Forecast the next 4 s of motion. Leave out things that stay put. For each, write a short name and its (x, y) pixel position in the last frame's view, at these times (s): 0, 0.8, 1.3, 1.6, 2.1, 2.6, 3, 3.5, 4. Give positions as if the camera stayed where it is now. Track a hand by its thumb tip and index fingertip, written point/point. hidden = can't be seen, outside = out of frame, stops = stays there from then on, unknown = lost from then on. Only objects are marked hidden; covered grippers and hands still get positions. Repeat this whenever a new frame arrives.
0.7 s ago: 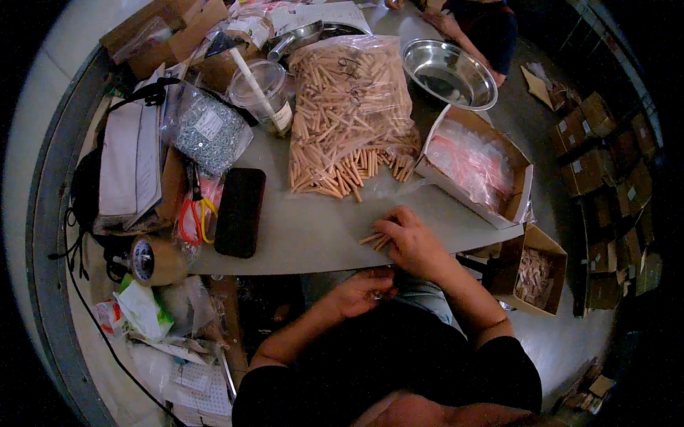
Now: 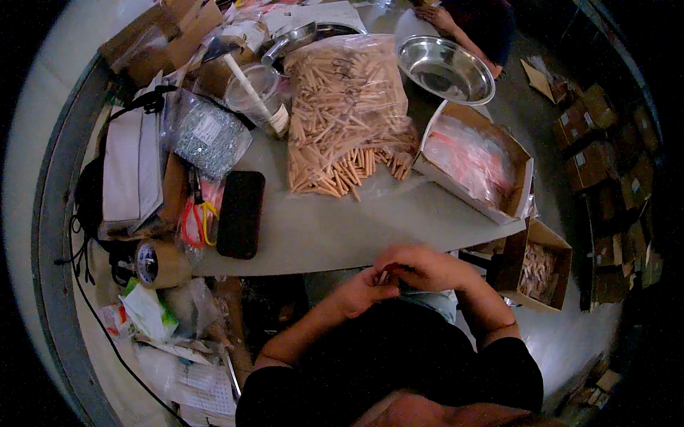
small clear zip bag: (384, 278) (415, 267) (515, 250) hidden hidden hidden hidden hidden hidden
small clear zip bag: hidden hidden hidden (460, 174) (460, 144) (292, 165) (312, 180) (321, 176) (368, 236)
pile of loose wooden dowels: (353, 172) (353, 172) (353, 172) (353, 172) (353, 172) (353, 172) (350, 161) (357, 167) (368, 181)
left hand: (397, 292)/(400, 279) (411, 262)/(408, 259) (466, 199)/(464, 192) (459, 181)/(460, 174) (461, 149)/(462, 143) (284, 148)/(286, 145) (312, 161)/(312, 162) (328, 162)/(324, 164) (377, 237)/(365, 228)
right hand: (396, 287)/(381, 277) (420, 270)/(424, 260) (514, 252)/(520, 253) (546, 260)/(550, 261) (489, 248)/(494, 243) (350, 204)/(362, 166) (322, 179)/(336, 150) (330, 178)/(333, 154) (371, 215)/(367, 190)

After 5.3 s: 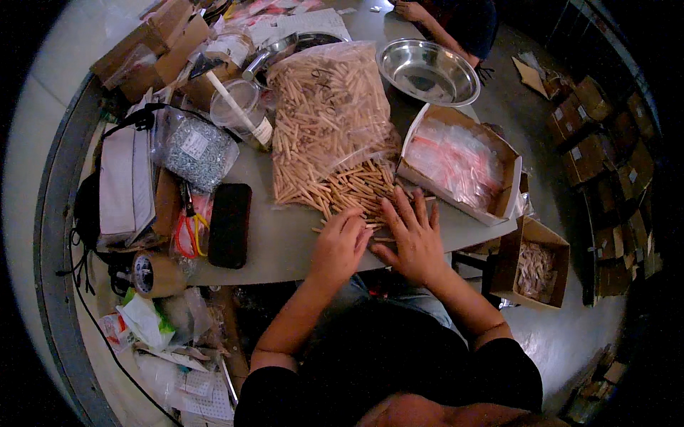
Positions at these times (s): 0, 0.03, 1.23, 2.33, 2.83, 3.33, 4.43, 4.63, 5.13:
small clear zip bag: hidden hidden (370, 304) (393, 295) (397, 292) (407, 281) (428, 275) (429, 273) (445, 268)
small bunch of wooden dowels: hidden hidden hidden (412, 230) (416, 232) (412, 232) (430, 277) (429, 276) (441, 271)
left hand: (367, 234)/(360, 225) (368, 232)/(362, 223) (387, 302)/(378, 298) (410, 307)/(401, 298) (414, 304)/(405, 296) (420, 293)/(412, 287) (428, 284)/(425, 267) (423, 274)/(422, 269) (435, 263)/(434, 260)
right hand: (376, 246)/(391, 199) (376, 244)/(392, 196) (415, 257)/(426, 237) (416, 244)/(418, 232) (441, 236)/(440, 224) (421, 244)/(417, 225) (437, 288)/(438, 279) (435, 282)/(438, 273) (454, 276)/(458, 269)

